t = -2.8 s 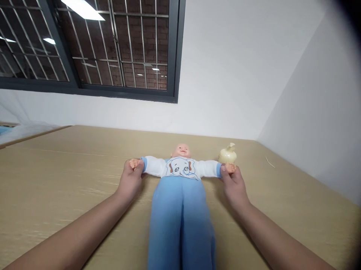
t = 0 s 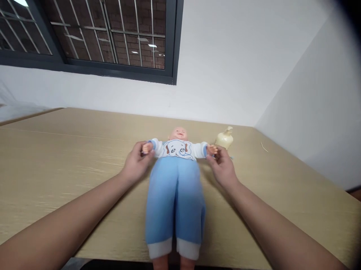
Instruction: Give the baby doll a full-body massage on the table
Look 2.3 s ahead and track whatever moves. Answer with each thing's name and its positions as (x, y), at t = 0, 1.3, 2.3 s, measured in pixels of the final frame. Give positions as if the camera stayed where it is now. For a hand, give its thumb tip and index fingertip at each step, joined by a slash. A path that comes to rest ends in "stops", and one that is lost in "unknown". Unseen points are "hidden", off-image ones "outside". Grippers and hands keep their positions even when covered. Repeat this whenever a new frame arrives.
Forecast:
left hand: (154, 152)/(151, 146) (161, 157)/(158, 142) (141, 146)/(140, 144)
right hand: (206, 157)/(209, 147) (200, 159)/(204, 145) (216, 148)/(214, 147)

